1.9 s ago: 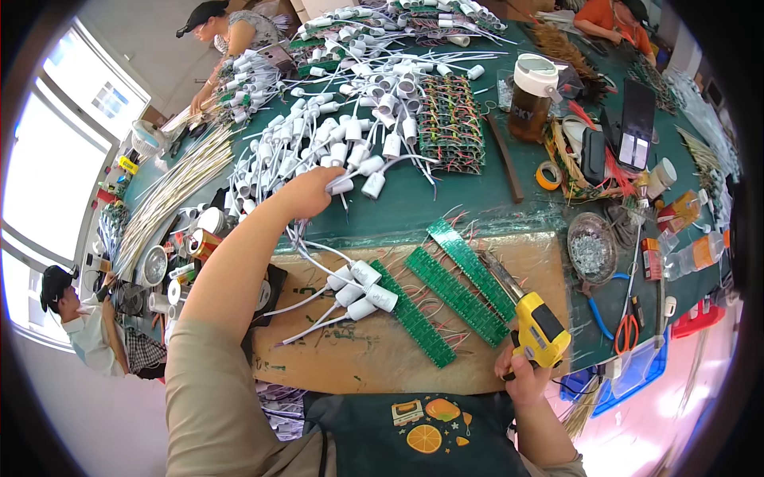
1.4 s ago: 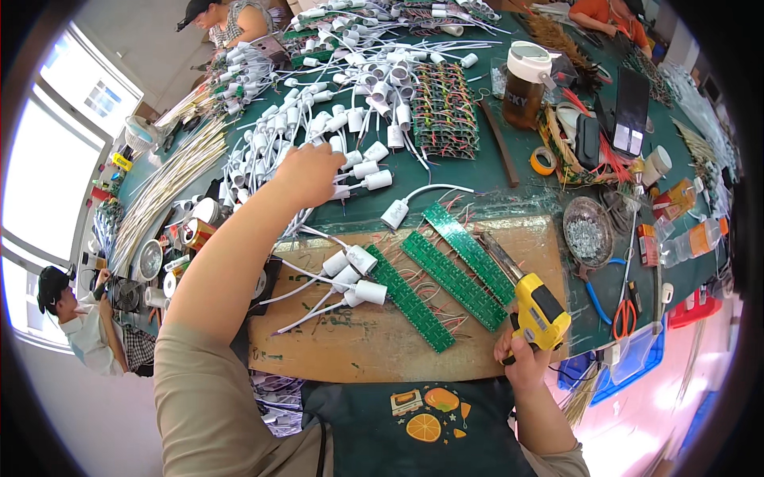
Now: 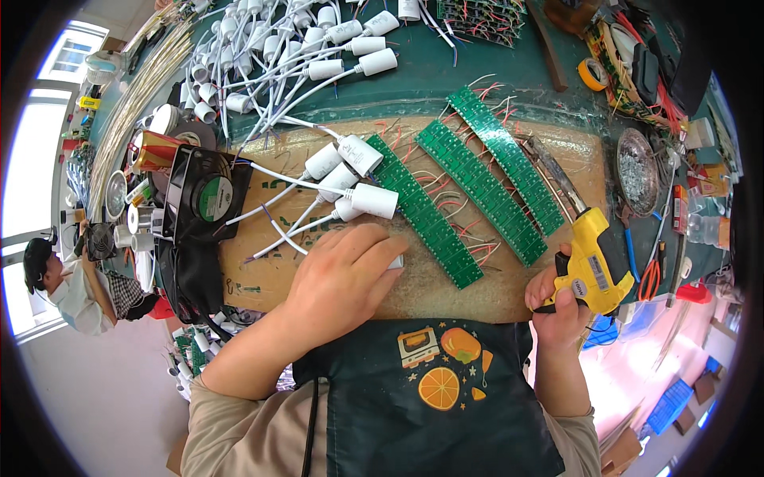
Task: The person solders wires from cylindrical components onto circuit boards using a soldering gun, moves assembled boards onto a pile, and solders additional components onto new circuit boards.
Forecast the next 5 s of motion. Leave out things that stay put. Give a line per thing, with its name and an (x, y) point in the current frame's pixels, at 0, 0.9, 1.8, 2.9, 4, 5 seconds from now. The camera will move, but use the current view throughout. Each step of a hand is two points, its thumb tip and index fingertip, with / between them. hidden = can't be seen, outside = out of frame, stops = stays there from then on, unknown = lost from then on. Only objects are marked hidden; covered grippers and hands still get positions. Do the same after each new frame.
yellow soldering gun: (593, 258) hidden (553, 300) (527, 307) (534, 312) (540, 309)
white cylindrical socket with cable: (393, 260) hidden (380, 226) hidden (387, 228) (389, 229)
left hand: (395, 272)/(403, 242) (368, 255)/(372, 241) (393, 234)/(401, 223) unknown

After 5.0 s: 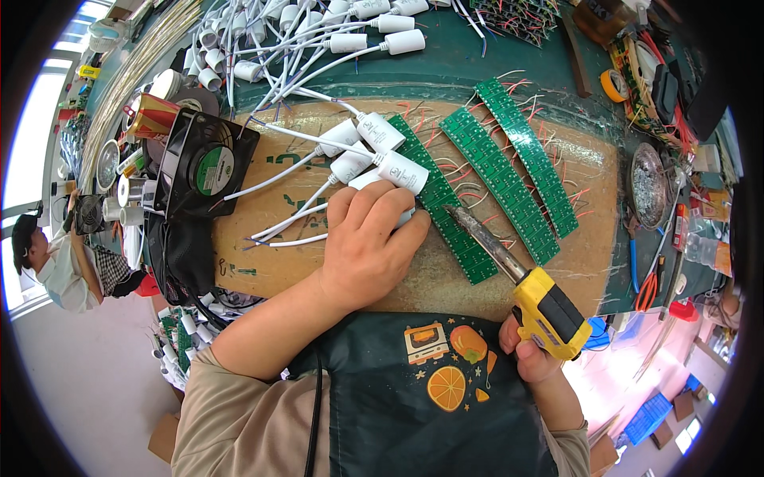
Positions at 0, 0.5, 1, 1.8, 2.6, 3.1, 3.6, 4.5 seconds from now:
yellow soldering gun: (547, 310) (576, 293) (574, 284) (548, 279) (507, 285) (547, 307) (541, 329) (537, 327)
white cylindrical socket with cable: (405, 42) (405, 42) (414, 43) (457, 289) (461, 297) (408, 240) (412, 231) (419, 231)
left hand: (408, 232)/(426, 217) (423, 239)/(429, 217) (412, 56)/(420, 30) (429, 304)/(472, 293) (446, 327)/(469, 300) (415, 250)/(425, 240) (418, 244)/(427, 236) (421, 247)/(430, 236)
right hand: (511, 343)/(509, 330) (546, 334)/(542, 276) (544, 322)/(541, 265) (493, 327)/(506, 279) (464, 324)/(501, 268) (495, 338)/(500, 323) (501, 354)/(502, 348) (504, 351)/(503, 340)

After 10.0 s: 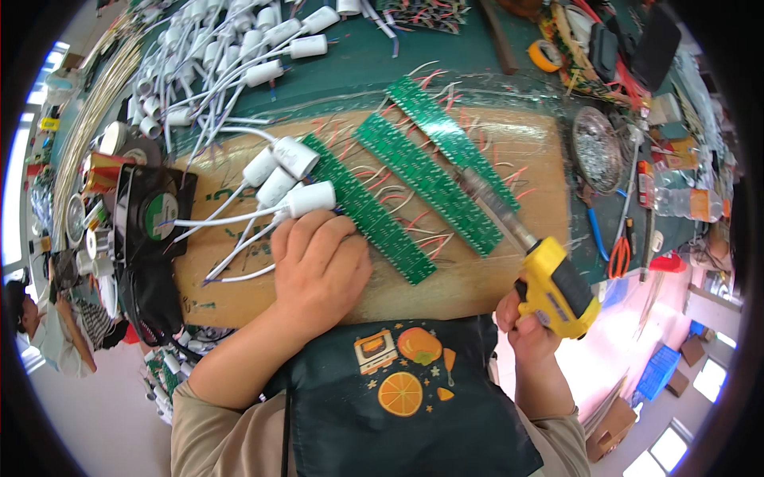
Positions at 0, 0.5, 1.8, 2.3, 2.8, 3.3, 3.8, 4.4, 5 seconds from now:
yellow soldering gun: (555, 284) (665, 286) (549, 257) (547, 252) (544, 255) (553, 265) (515, 317) (507, 327) (500, 327)
white cylindrical socket with cable: hidden hidden (357, 253) (354, 213) stops
white cylindrical socket with cable: (308, 47) (308, 47) (308, 47) (308, 47) (320, 35) (344, 255) (342, 250) hidden hidden
left hand: (353, 249)/(359, 243) (348, 252)/(354, 246) (335, 280)/(345, 261) (261, 83)/(266, 71) (311, 43)/(327, 21) (346, 261)/(369, 245) (355, 259)/(354, 252) (363, 255)/(358, 251) unknown
right hand: (523, 324)/(522, 278) (632, 276)/(642, 241) (517, 295)/(516, 241) (517, 290)/(515, 239) (512, 291)/(512, 238) (517, 303)/(515, 243) (475, 346)/(479, 342) (469, 357)/(477, 356) (467, 355)/(477, 354)

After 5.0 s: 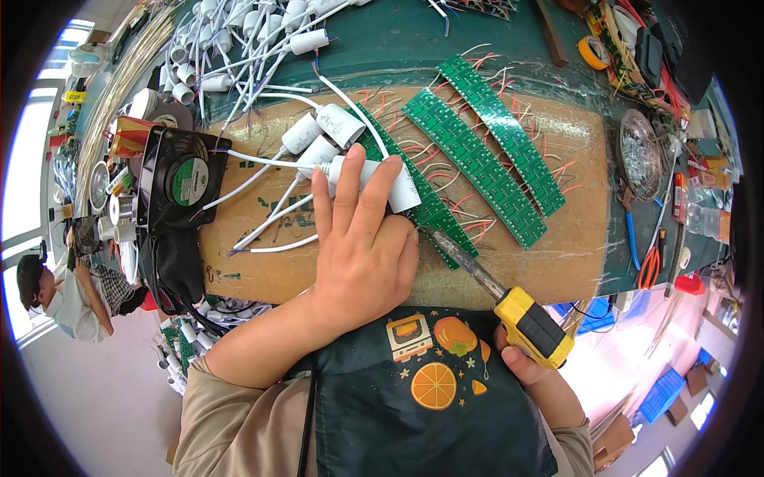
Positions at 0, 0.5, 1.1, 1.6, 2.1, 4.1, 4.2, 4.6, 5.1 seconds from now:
yellow soldering gun: (530, 324) (529, 323) (534, 325) (537, 326) (538, 327) (530, 324) (529, 323) (582, 302) (590, 285)
right hand: (494, 349)/(503, 349) (495, 348)/(505, 349) (499, 349)/(503, 351) (501, 349)/(504, 349) (501, 350)/(505, 350) (497, 348)/(506, 349) (498, 349)/(505, 349) (546, 333)/(545, 283) (555, 316)/(559, 259)

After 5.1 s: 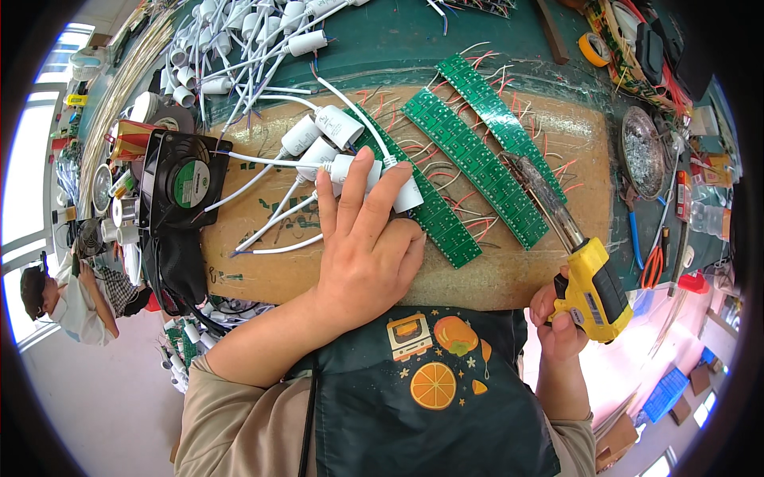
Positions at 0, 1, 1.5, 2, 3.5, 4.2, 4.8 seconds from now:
yellow soldering gun: (593, 286) (595, 286) (592, 283) (593, 278) (510, 265) (548, 270) (546, 342)
white cylindrical socket with cable: hidden (403, 249) (442, 200) (427, 189) stops
white cylindrical socket with cable: (307, 42) (307, 42) (307, 42) (316, 41) (393, 252) (406, 228) (397, 245)
green circuit board strip: (431, 203) (431, 203) (431, 203) (431, 203) (431, 203) (424, 195) (412, 183)
right hand: (558, 318)/(562, 260) (562, 318)/(563, 259) (562, 317)/(562, 259) (563, 314)/(558, 264) (467, 318)/(465, 252) (509, 315)/(503, 246) (506, 372)/(505, 348)

